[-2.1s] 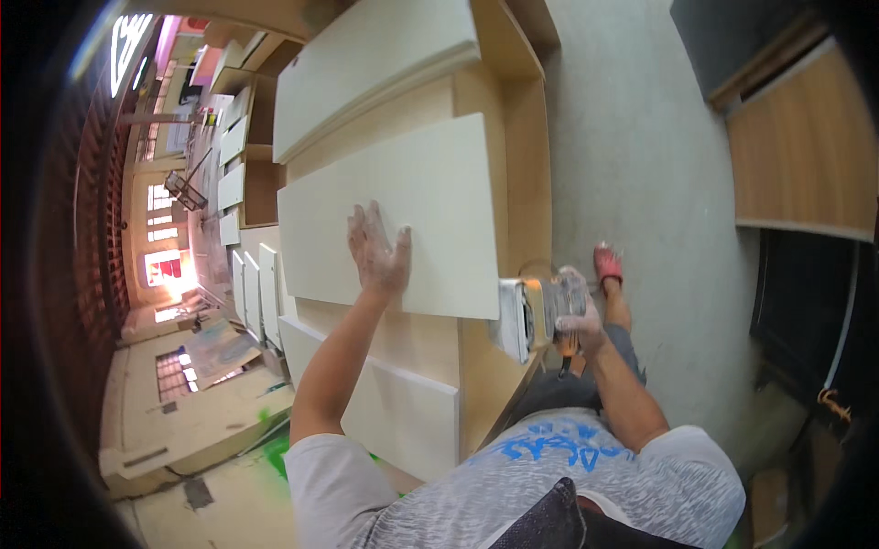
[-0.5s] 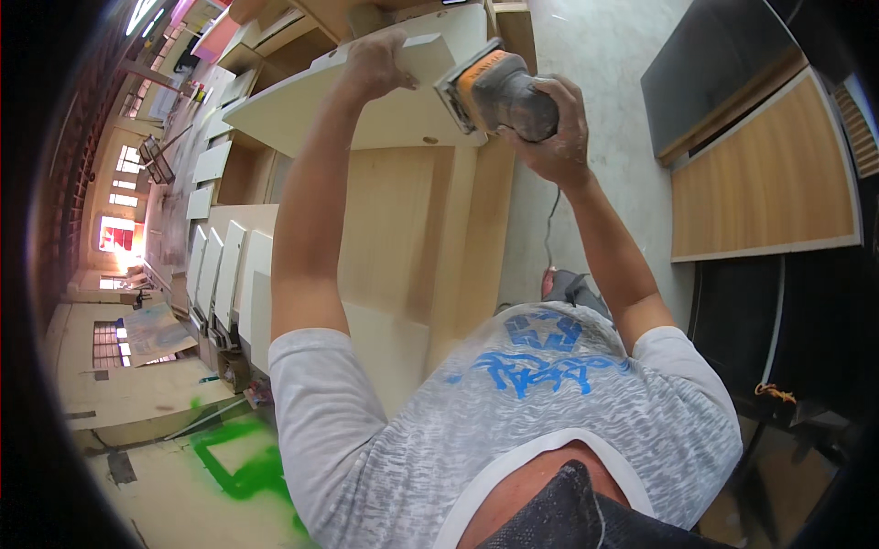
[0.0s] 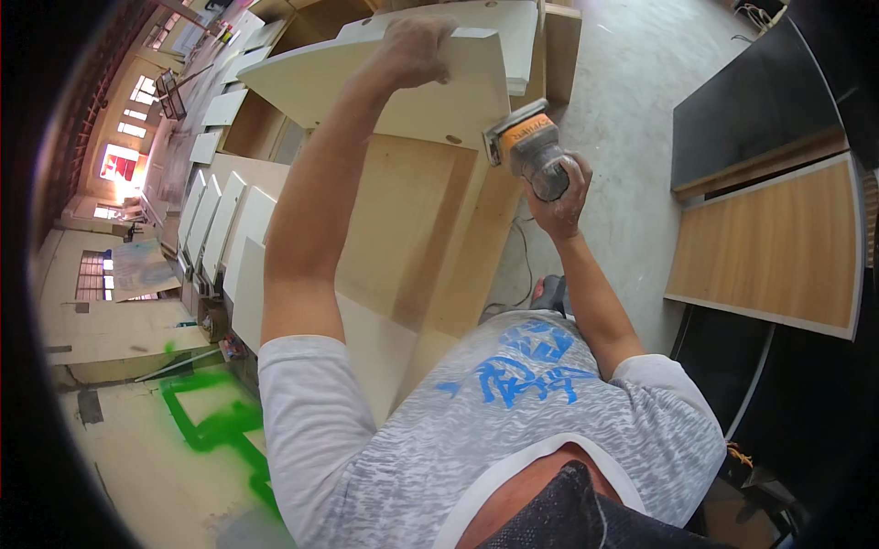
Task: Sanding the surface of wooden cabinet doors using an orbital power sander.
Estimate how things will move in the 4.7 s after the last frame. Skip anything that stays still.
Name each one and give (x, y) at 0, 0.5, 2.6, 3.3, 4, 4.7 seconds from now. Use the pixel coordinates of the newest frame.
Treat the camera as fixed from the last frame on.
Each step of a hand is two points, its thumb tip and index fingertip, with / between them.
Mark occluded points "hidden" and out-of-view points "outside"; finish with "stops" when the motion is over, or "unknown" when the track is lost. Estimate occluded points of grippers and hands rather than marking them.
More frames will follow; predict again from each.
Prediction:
orange and grey power sander: (532, 148) (525, 97) (688, 196) (606, 177) (518, 276) (536, 156)
white cabinet door with hinge holes: (385, 91) (379, 88) (353, 211) (381, 198) (374, 193) (374, 193)
left hand: (442, 70)/(446, 41) (441, 70)/(446, 36) outside (390, 208)/(366, 177) (412, 200)/(378, 172) unknown
right hand: (527, 176)/(564, 156) (529, 132)/(570, 107) (690, 212)/(715, 188) (613, 200)/(641, 162) (521, 302)/(556, 255) (541, 172)/(569, 134)

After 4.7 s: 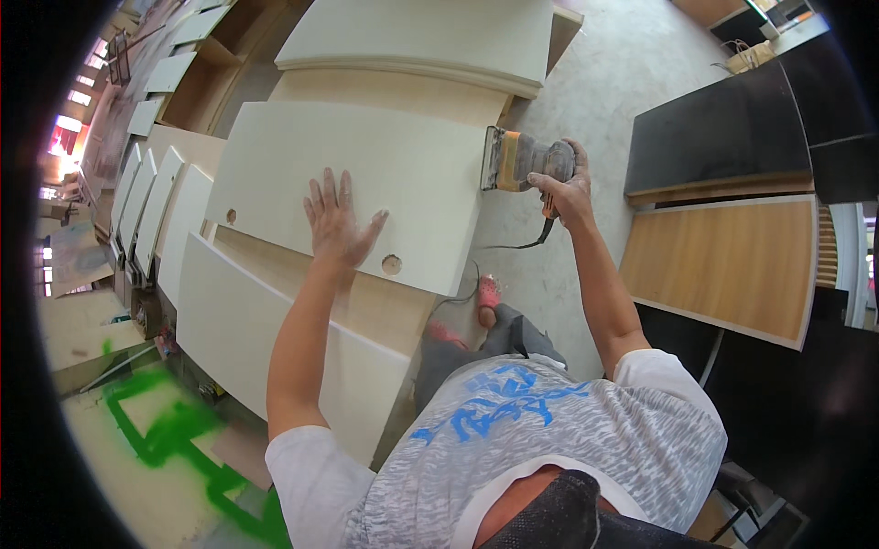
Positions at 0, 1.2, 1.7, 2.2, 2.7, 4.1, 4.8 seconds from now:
orange and grey power sander: (526, 162) (494, 176) (487, 144) (331, 222) (247, 153) (467, 126) (514, 201)
right hand: (532, 180)/(561, 144) (508, 194)/(533, 134) (489, 144)/(495, 86) (343, 216)/(301, 176) (219, 154)/(199, 120) (469, 133)/(466, 66) (532, 220)/(543, 164)

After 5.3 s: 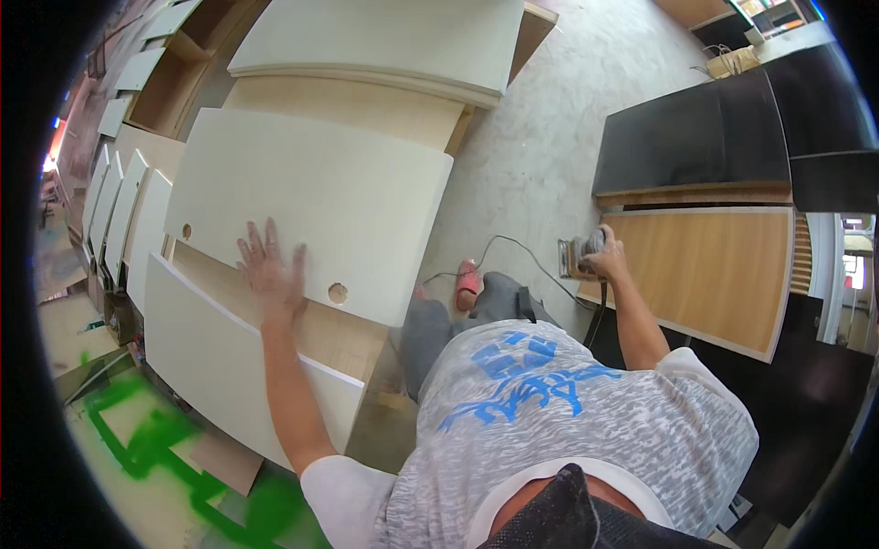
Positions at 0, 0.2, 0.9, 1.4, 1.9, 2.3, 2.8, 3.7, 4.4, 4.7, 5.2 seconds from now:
orange and grey power sander: (582, 255) (593, 273) (594, 320) (586, 308) (583, 310) (589, 334) (584, 333) (587, 351) (586, 227) (565, 266) (511, 340)
white cabinet door with hinge holes: (305, 209) (308, 208) (320, 208) (305, 186) (354, 77) (368, 68) (373, 53) (371, 41) stops
left hand: (302, 249)/(270, 220) (263, 224)/(233, 204) (192, 171)/(177, 186) (152, 144)/(160, 167) (190, 74)/(192, 106) (219, 67)/(209, 87) (346, 126)/(370, 79) (465, 163)/(471, 131) (436, 363)/(423, 336) (446, 393)/(435, 369) (437, 464)/(406, 453)
right hand: (584, 260)/(602, 228) (596, 279)/(616, 250) (596, 323)/(628, 304) (590, 313)/(619, 295) (584, 314)/(613, 305) (588, 336)/(613, 326) (581, 334)/(608, 324) (583, 354)/(610, 339) (594, 259)/(630, 215) (570, 312)/(620, 250) (558, 362)/(526, 321)

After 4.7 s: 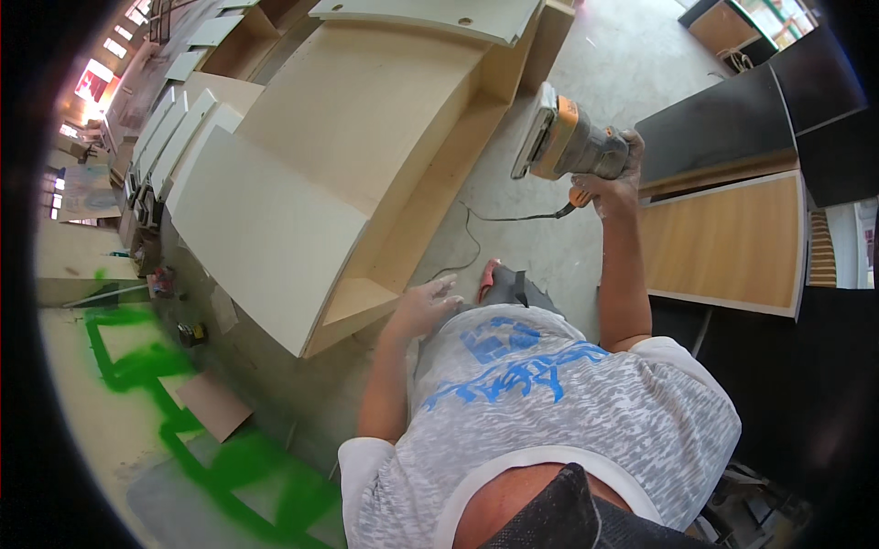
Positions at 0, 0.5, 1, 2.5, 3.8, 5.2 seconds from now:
orange and grey power sander: (571, 140) (521, 189) (454, 201) (362, 81) (358, 79) (367, 61)
worn dusty sandpaper sheet: hidden (512, 172) (419, 192) hidden hidden hidden
left hand: (454, 301)/(448, 278) (428, 308)/(399, 262) (479, 297)/(416, 202) (354, 276)/(352, 262) (378, 103)/(333, 88) (509, 130)/(491, 147)
right hand: (578, 183)/(619, 132) (566, 213)/(536, 168) (494, 213)/(471, 156) (352, 98)/(358, 78) (584, 212)/(585, 201) outside

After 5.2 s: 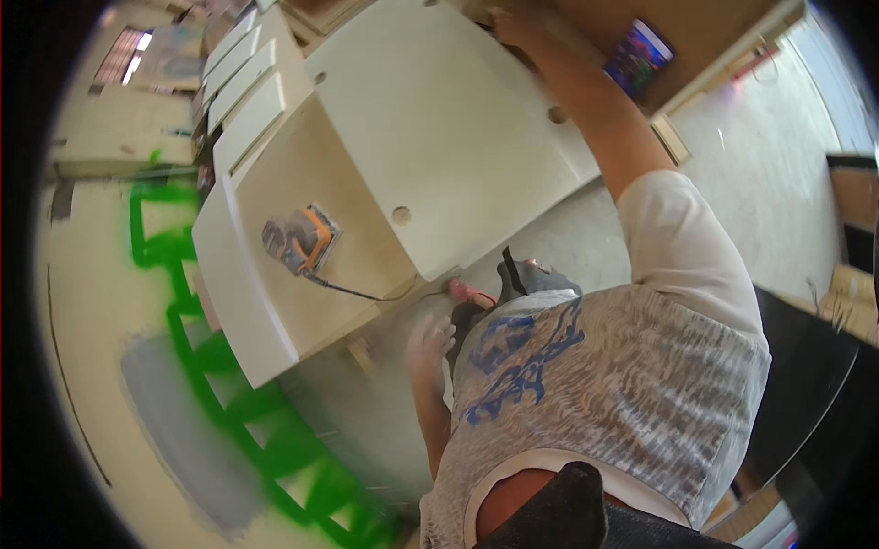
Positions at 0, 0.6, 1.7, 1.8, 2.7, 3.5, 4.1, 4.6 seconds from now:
orange and grey power sander: (299, 240) (299, 240) (299, 240) (299, 240) (308, 230) (329, 251) (343, 214) (347, 213)
black sandpaper sheet: hidden (467, 33) (452, 137) stops
worn dusty sandpaper sheet: hidden hidden hidden hidden (342, 200) (327, 217) (340, 194) (348, 192)
left hand: (437, 326)/(431, 313) (419, 297)/(409, 274) (319, 284)/(311, 261) (294, 277)/(279, 258) (288, 245)/(279, 221) (323, 258)/(322, 239) (331, 224)/(332, 202) (339, 225)/(333, 209)
right hand: (501, 19)/(499, 11) (530, 43)/(533, 30) (640, 105)/(662, 106) (641, 106)/(663, 107) (352, 235)/(360, 212) (337, 256)/(326, 229) (345, 235)/(368, 190) (348, 234)/(382, 190)

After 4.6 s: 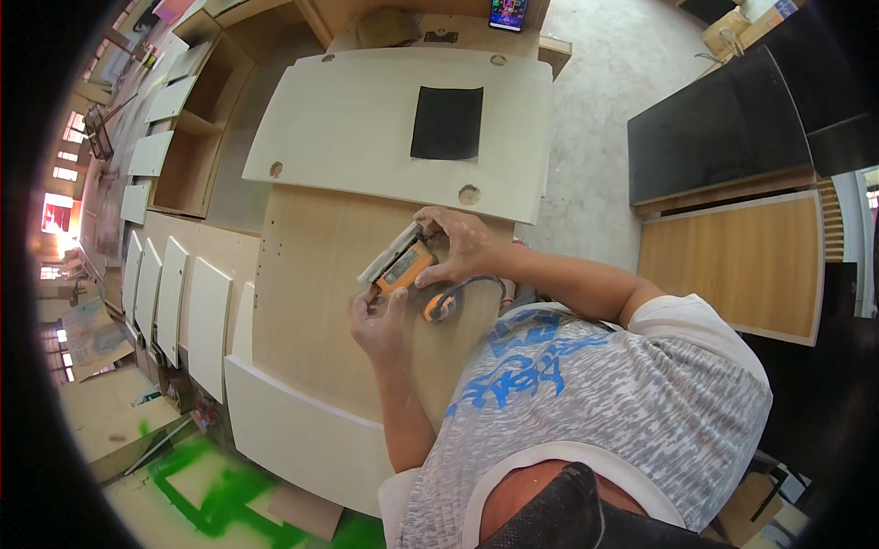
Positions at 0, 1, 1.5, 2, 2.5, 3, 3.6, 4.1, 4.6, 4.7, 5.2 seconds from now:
orange and grey power sander: (404, 268) (404, 266) (447, 297) (473, 290) (460, 287) (456, 279) (435, 277) (435, 284) (462, 294) (464, 298) (447, 346)
worn dusty sandpaper sheet: (387, 251) (382, 249) (423, 257) (456, 249) (445, 239) (439, 234) (420, 226) (416, 233) (411, 244) (411, 247) (428, 268)
left hand: (401, 291)/(380, 288) (412, 287)/(403, 281) (431, 329)/(431, 291) (448, 319)/(418, 297) (450, 282)/(414, 279) (439, 270)/(416, 286) (413, 268)/(397, 295) (418, 275)/(395, 272) (456, 299)/(406, 279) (457, 306)/(401, 284) (455, 361)/(406, 318)
right hand: (423, 281)/(421, 216) (425, 285)/(426, 220) (474, 290)/(446, 256) (487, 308)/(485, 259) (470, 284)/(487, 254) (467, 274)/(488, 253) (533, 26)/outside (515, 55)/(507, 39) (442, 265)/(429, 253) (443, 266)/(436, 259) (422, 260)/(407, 254)

